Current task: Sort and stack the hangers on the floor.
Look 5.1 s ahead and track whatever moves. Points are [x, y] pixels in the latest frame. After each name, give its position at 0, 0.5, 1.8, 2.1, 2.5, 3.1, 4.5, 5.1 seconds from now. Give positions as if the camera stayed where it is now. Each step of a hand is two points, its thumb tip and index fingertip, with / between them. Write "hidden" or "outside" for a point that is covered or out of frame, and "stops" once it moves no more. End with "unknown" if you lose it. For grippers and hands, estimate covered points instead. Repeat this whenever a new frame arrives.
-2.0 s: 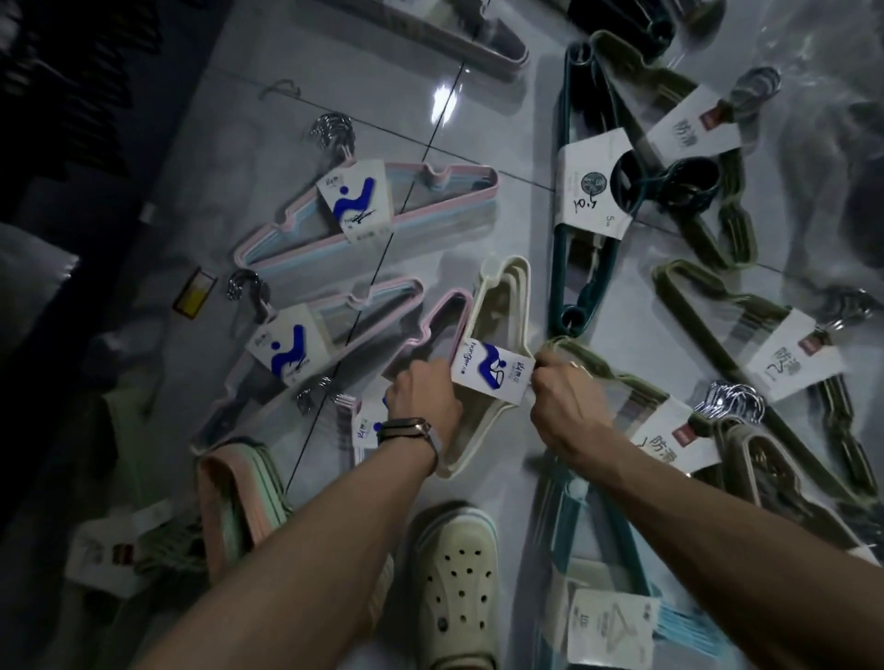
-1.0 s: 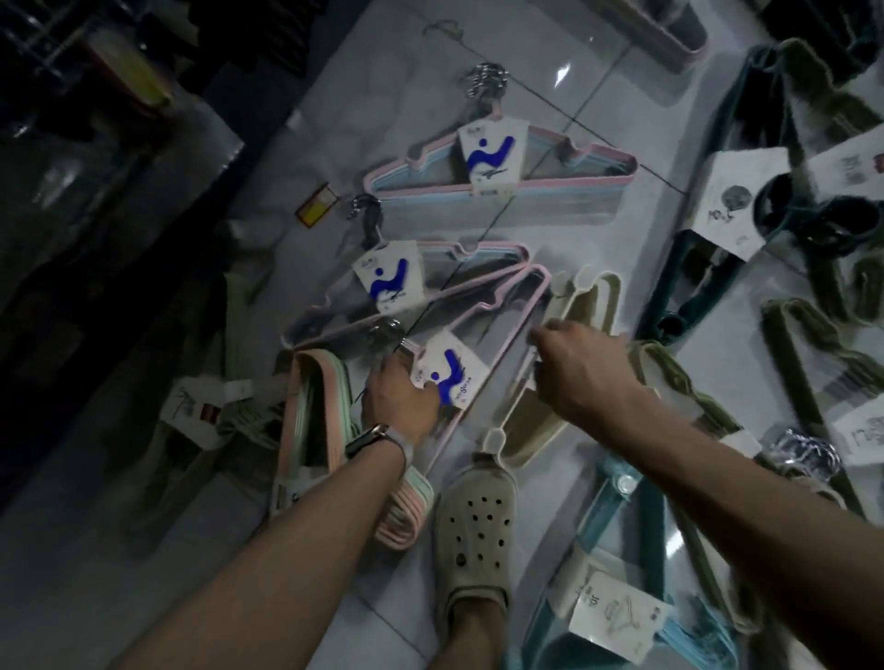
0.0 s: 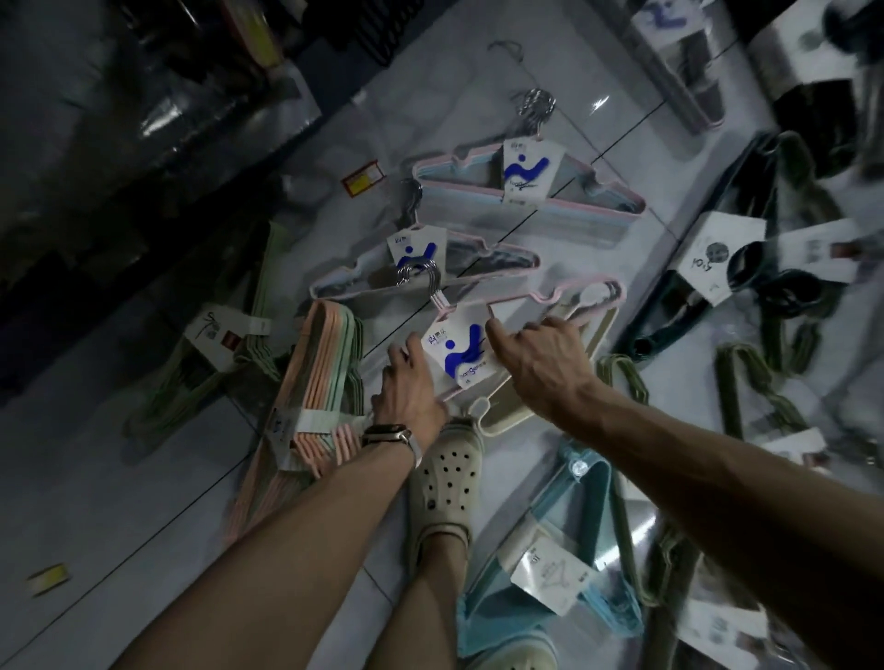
pink and blue hanger bundle: [464, 351] [442, 387] [456, 372] [469, 333] [436, 255] [433, 268] [471, 161] [548, 125]
pink and blue hanger bundle: [418, 257] [418, 257] [418, 257] [418, 257] [420, 261] [424, 266] [474, 198] [535, 181]
left hand: [443, 406]/[423, 341] [439, 447]/[404, 381] [362, 445]/[361, 399] [319, 377]/[339, 327] [330, 303]/[334, 261] [343, 300]/[345, 260] [377, 227]/[380, 184] [438, 168]/[454, 131]
right hand: [514, 359]/[499, 326] [483, 428]/[470, 382] [474, 402]/[456, 380] [478, 365]/[471, 354] [454, 265]/[448, 252] [492, 272]/[485, 261] [545, 222]/[538, 218] [597, 191]/[605, 184]

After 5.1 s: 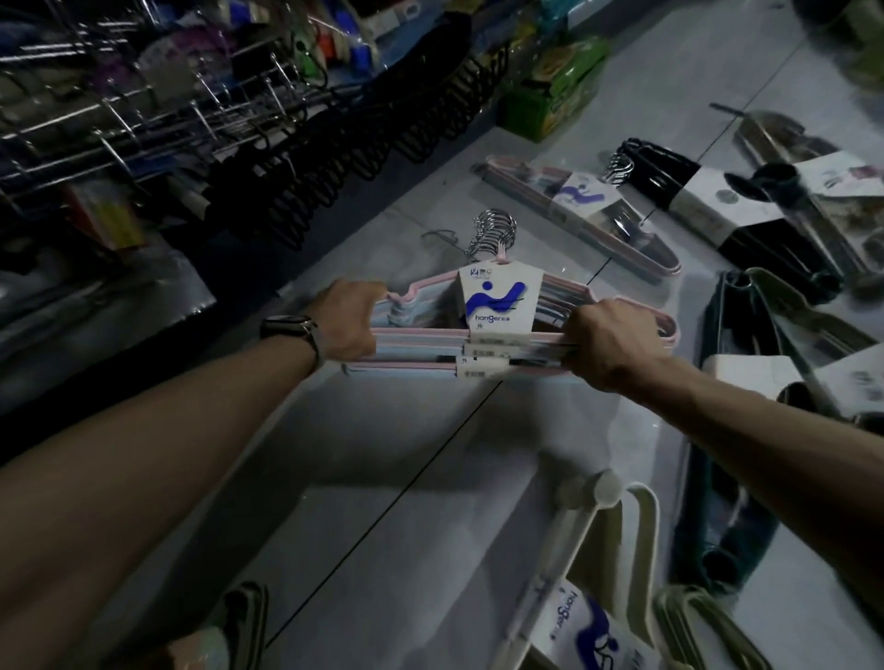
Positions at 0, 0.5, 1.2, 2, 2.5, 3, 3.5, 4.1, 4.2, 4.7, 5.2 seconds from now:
pink and blue hanger bundle: [499, 300] [493, 308] [493, 305] [428, 342] [378, 371] [368, 361] stops
pink and blue hanger bundle: [490, 347] [486, 357] [487, 356] [430, 397] [384, 430] hidden hidden hidden hidden hidden hidden
pink and blue hanger bundle: [485, 367] [485, 367] [484, 372] [430, 413] [387, 446] hidden hidden hidden hidden hidden hidden
dark teal hanger bundle: [757, 394] [757, 394] [757, 394] [757, 394] [757, 394] [757, 394] [749, 407] [751, 388] [750, 379] [698, 377] [682, 397]
left hand: [369, 346]/[386, 305] [369, 356]/[377, 316] [376, 384]/[366, 337] unknown
right hand: [569, 347]/[576, 339] [558, 360]/[562, 341] [563, 361]/[556, 344] unknown

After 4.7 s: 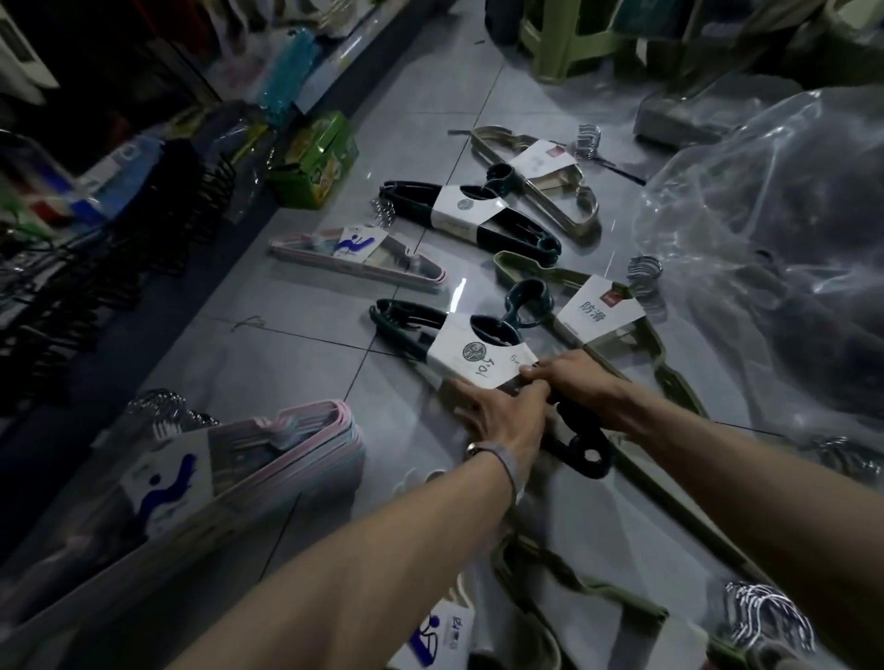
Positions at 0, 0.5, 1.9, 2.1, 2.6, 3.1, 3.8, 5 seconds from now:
dark teal hanger bundle: [481, 356] [483, 375] [490, 368] [490, 366] [486, 362] [456, 376] [462, 373] [496, 409]
dark teal hanger bundle: [467, 213] [467, 213] [470, 198] [469, 177] [499, 267] [470, 347] [476, 349] [510, 373]
left hand: [542, 386]/[460, 384] [444, 373]/[397, 344] [466, 375]/[419, 355] [467, 372]/[421, 353] [418, 344]/[470, 376] [431, 320]/[444, 332] [450, 314]/[446, 317] [530, 338]/[495, 291]
right hand: [522, 377]/[521, 383] [520, 387]/[537, 397] [536, 203]/[532, 200] [551, 190]/[540, 187] [604, 325]/[589, 307] [530, 461]/[526, 439] [528, 462]/[549, 374] [554, 466]/[580, 410]

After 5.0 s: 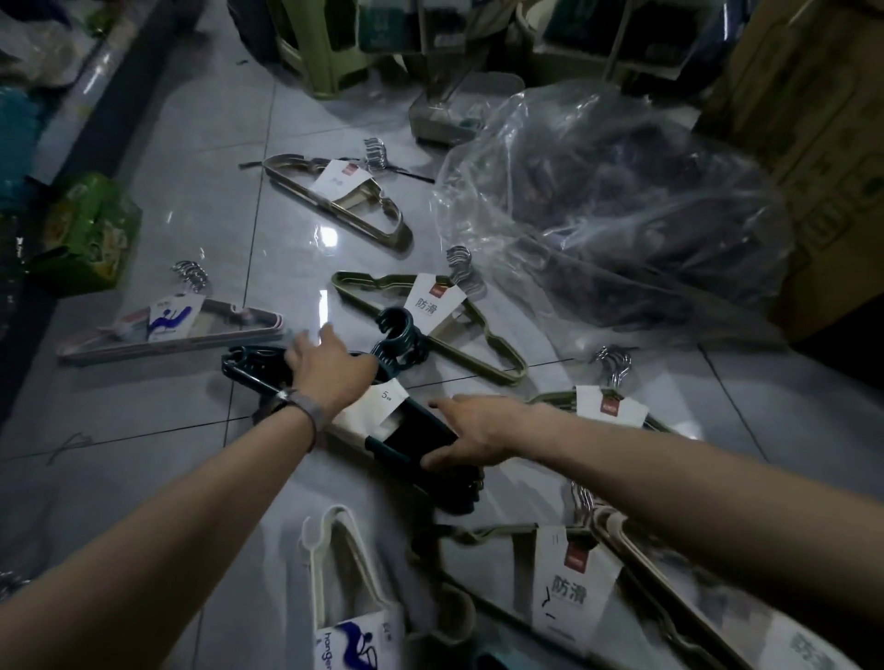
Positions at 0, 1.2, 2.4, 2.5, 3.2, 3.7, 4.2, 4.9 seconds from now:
olive green hanger bundle: [431, 305] [489, 294] [611, 422] [610, 421] [614, 416] stops
olive green hanger bundle: [570, 587] [570, 587] [570, 587] [570, 587] [570, 587] [570, 587] [598, 588] [626, 626]
left hand: [368, 361]/[327, 327] [471, 298]/[491, 312] [505, 456]/[524, 382] [506, 444]/[526, 388] [520, 437]/[527, 390] [590, 591]/[588, 485] [594, 665]/[600, 508] outside/[624, 510]
right hand: [422, 459]/[433, 401] [593, 341]/[590, 345] [700, 519]/[704, 415] [693, 503]/[694, 419] [698, 486]/[696, 419] [672, 632]/[666, 616] outside/[687, 563] outside/[702, 559]

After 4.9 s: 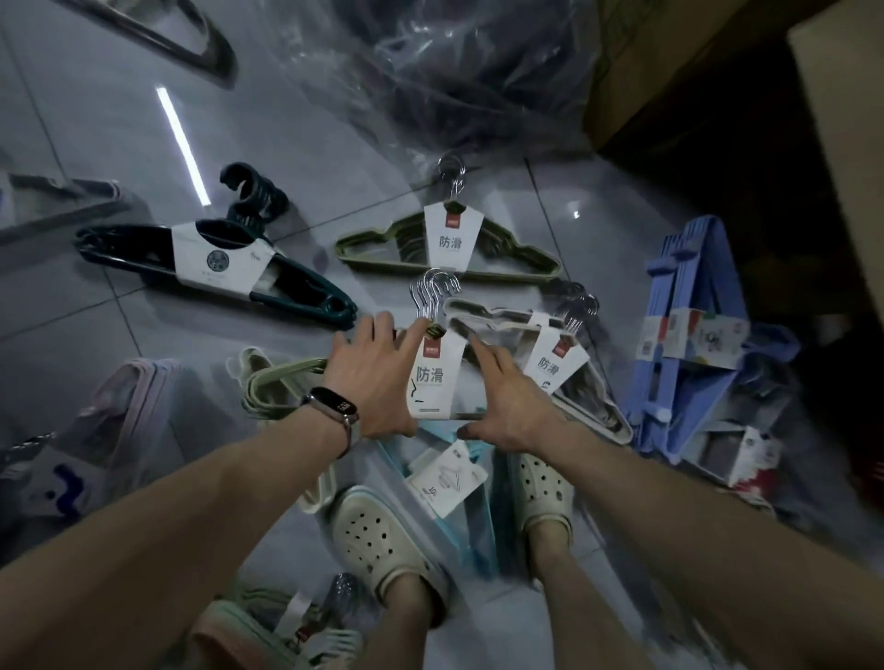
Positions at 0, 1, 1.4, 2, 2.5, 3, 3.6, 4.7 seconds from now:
olive green hanger bundle: [434, 374] [455, 225] stops
peach and mint hanger bundle: [256, 638] [256, 638] [256, 638] [256, 638] [256, 638] [256, 638] outside [208, 657]
left hand: [420, 431]/[419, 318] [473, 283]/[483, 242] [491, 330]/[507, 302] [479, 349]/[489, 305] [425, 475]/[418, 443] [146, 658]/[149, 612] outside outside
right hand: [459, 434]/[472, 333] [553, 276]/[568, 241] [591, 368]/[590, 366] [587, 373]/[596, 362] [511, 481]/[506, 452] [233, 591]/[243, 553] outside/[269, 669] outside/[268, 658]

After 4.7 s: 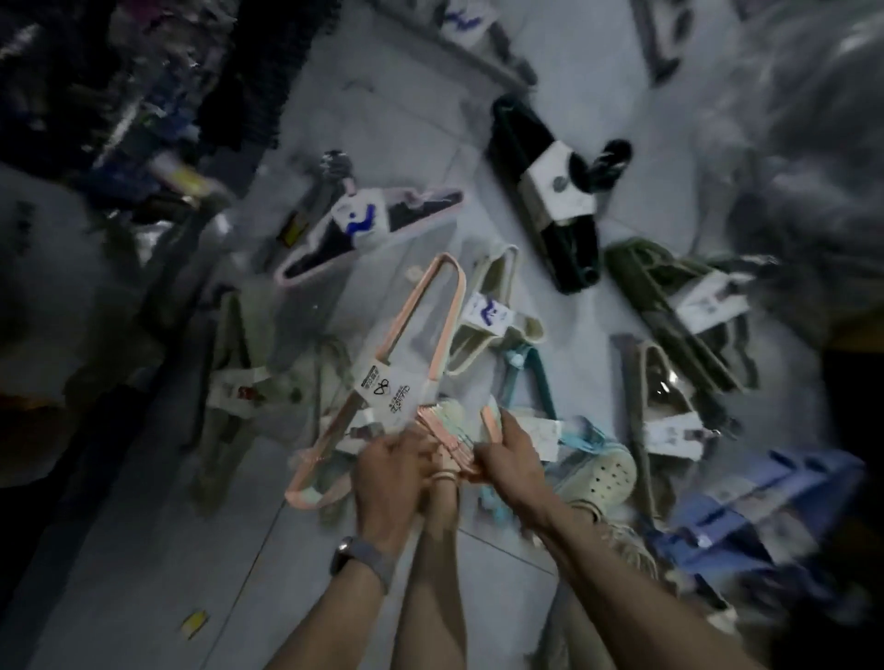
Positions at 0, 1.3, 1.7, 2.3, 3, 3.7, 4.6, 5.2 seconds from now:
peach and mint hanger bundle: [391, 390] [647, 465] [676, 523] [677, 511] [565, 360] [649, 151] [709, 120] [670, 159]
right hand: [474, 451]/[473, 423] [791, 497]/[769, 447] [775, 510]/[796, 536] [804, 507]/[781, 518] [638, 418]/[633, 413] [695, 219]/[678, 247] [748, 133]/[749, 168] [694, 192]/[690, 199]

